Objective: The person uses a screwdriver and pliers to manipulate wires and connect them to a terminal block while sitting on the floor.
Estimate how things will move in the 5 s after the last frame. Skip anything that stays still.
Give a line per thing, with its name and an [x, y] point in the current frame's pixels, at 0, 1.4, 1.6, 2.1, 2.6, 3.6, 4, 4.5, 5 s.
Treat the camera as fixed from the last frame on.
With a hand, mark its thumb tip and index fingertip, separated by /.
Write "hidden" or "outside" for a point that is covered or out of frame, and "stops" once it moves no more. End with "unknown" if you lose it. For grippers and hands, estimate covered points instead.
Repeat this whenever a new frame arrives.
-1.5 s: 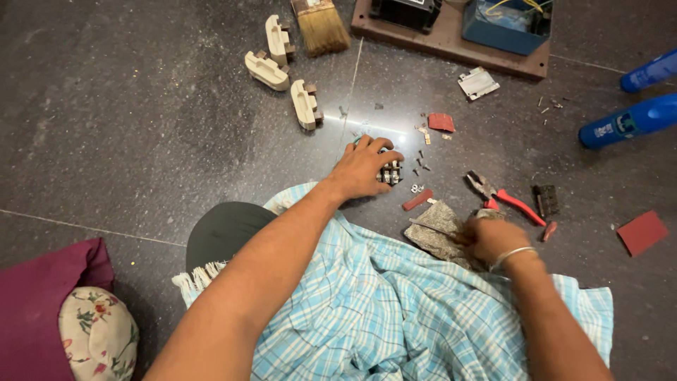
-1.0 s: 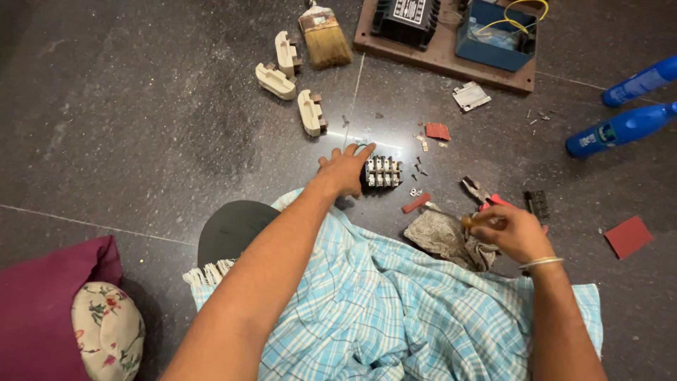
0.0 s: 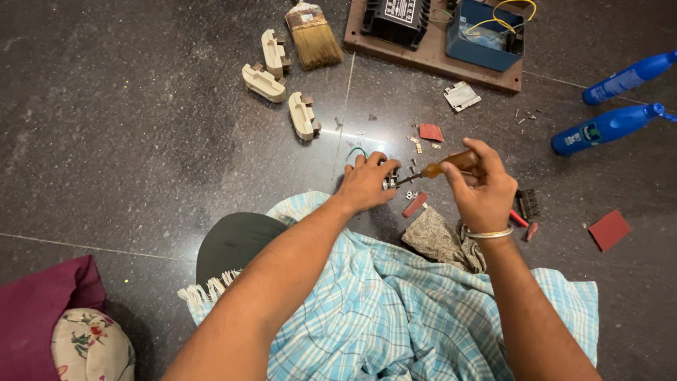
amber-handled screwdriver: [437, 169] [417, 171] [419, 169] [420, 173] [418, 171] [410, 176] [419, 174] [415, 171] [422, 166]
left hand: [392, 196]/[398, 167] [392, 196]/[395, 182] stops
right hand: [445, 164]/[465, 141] [426, 162]/[437, 159] [423, 156]/[422, 132] [421, 164]/[431, 137] [426, 156]/[437, 128] [404, 165]/[418, 138] [412, 154]/[426, 141] [421, 158]/[435, 140] [426, 164]/[417, 133]

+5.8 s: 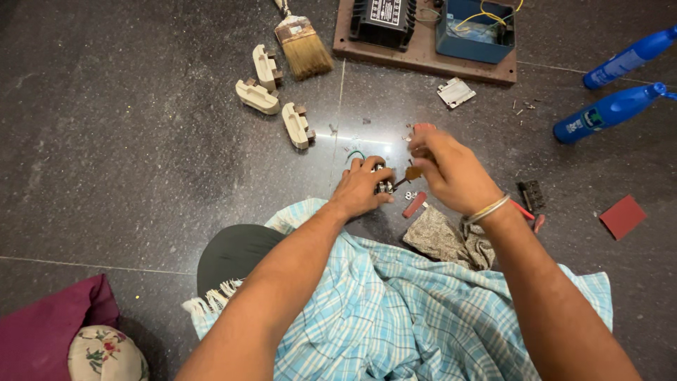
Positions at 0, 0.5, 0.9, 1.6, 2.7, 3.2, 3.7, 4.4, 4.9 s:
amber-handled screwdriver: [413, 173] [412, 172] [414, 172] [413, 177] [437, 184] [438, 169] [426, 162] [418, 174] [420, 170]
left hand: [391, 204]/[391, 183] [387, 203]/[393, 167] [389, 204]/[395, 169] [377, 210]/[386, 163] [132, 356]/[117, 359] [434, 184]/[423, 163] [432, 181]/[418, 157] [425, 176]/[423, 164] [422, 184]/[419, 161]
right hand: [415, 160]/[413, 147] [414, 159]/[431, 150] [417, 158]/[432, 146] [407, 160]/[425, 147] [438, 170]/[449, 146] [438, 160]/[435, 136] [416, 162]/[440, 151] [415, 162]/[421, 140] [427, 155]/[434, 140]

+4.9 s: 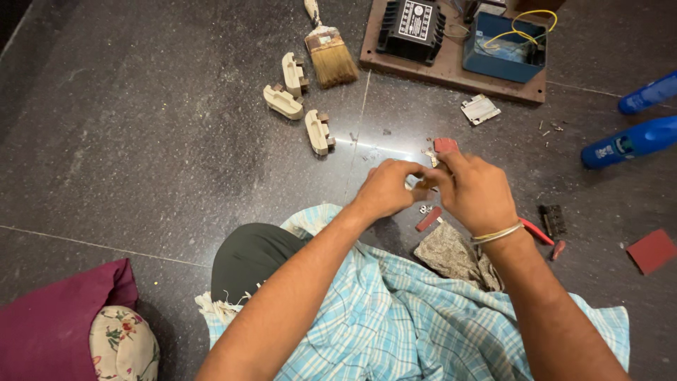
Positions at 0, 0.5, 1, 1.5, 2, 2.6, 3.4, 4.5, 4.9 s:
black terminal block with green wire: hidden [393, 190] [384, 182] [385, 181] [389, 184] [391, 189] [389, 184] [379, 179] [379, 179]
amber-handled screwdriver: [425, 184] [410, 186] [441, 191] [468, 196] [491, 201] [475, 204] [469, 218] stops
left hand: [428, 198]/[428, 175] [385, 210]/[390, 171] [389, 209]/[381, 164] [397, 205]/[374, 173] [394, 210]/[370, 170] [381, 211]/[373, 179] [384, 205]/[386, 163] [434, 192]/[434, 189] [434, 189]/[435, 184]
right hand: [433, 170]/[441, 156] [421, 184]/[424, 167] [398, 202]/[400, 192] [396, 172]/[408, 175] [516, 208]/[519, 209] [464, 222]/[467, 218] [424, 214]/[424, 208] [442, 196]/[438, 190] [447, 188]/[440, 184]

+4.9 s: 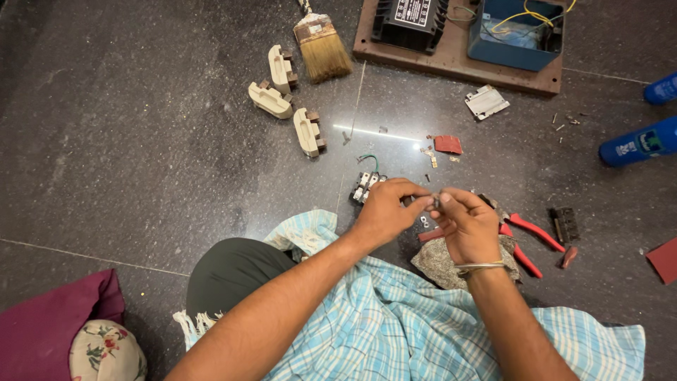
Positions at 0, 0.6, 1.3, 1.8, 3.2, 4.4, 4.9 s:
black terminal block with green wire: [368, 188] [368, 188] [368, 188] [368, 188] [396, 198] [395, 199] [392, 194]
small metal screw: [436, 201] [436, 200] [434, 196] [427, 203] [412, 208] [404, 211] [401, 210]
left hand: [430, 202]/[431, 194] [429, 203]/[429, 194] [427, 202]/[429, 192] [423, 203]/[428, 191] [389, 223]/[394, 172] [395, 221]/[396, 173] [391, 207]/[394, 170]
right hand: [446, 198]/[438, 192] [446, 198]/[448, 191] [449, 197]/[455, 190] [434, 207]/[440, 188] [421, 208]/[427, 198] [408, 210]/[420, 209] [406, 209]/[415, 206]

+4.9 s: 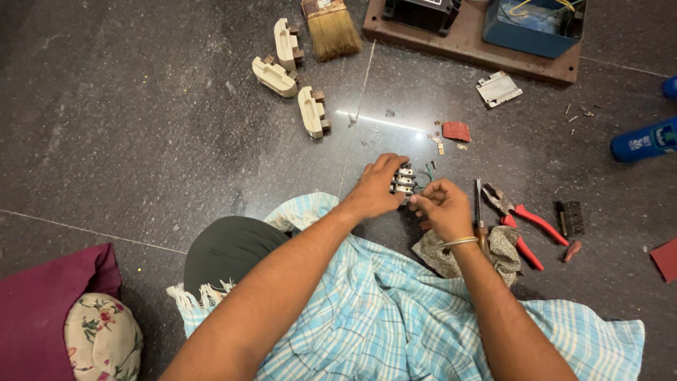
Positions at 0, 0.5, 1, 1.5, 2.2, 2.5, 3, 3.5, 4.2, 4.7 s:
amber-handled screwdriver: [480, 223] [480, 223] [479, 227] [504, 219] [442, 214] [438, 210] [414, 202] [396, 202] [396, 212] [414, 200]
dirty grey rag: [459, 254] [459, 254] [459, 254] [473, 249] [445, 266] stops
right hand: [414, 198]/[422, 196] [412, 197]/[425, 197] [479, 234]/[504, 229] [517, 223]/[535, 212] [478, 205]/[493, 179] [477, 200]/[491, 177] [434, 178]/[448, 156] [418, 186]/[435, 155] [413, 174]/[423, 166] [443, 176]/[471, 176]

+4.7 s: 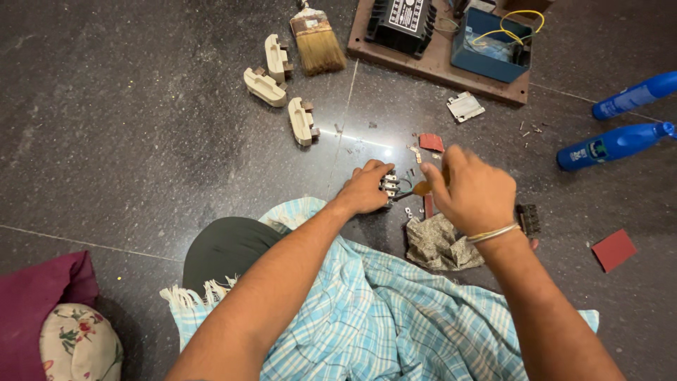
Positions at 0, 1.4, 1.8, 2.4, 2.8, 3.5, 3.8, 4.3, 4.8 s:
left hand: [381, 195]/[393, 164] [376, 211]/[395, 170] [378, 215]/[396, 169] stops
right hand: [435, 176]/[456, 177] [429, 183]/[436, 173] [429, 175]/[431, 156] [423, 178]/[449, 174] [428, 177]/[444, 170] [425, 174]/[441, 168] [417, 182]/[428, 164] [431, 170]/[450, 171] [440, 173]/[454, 178]

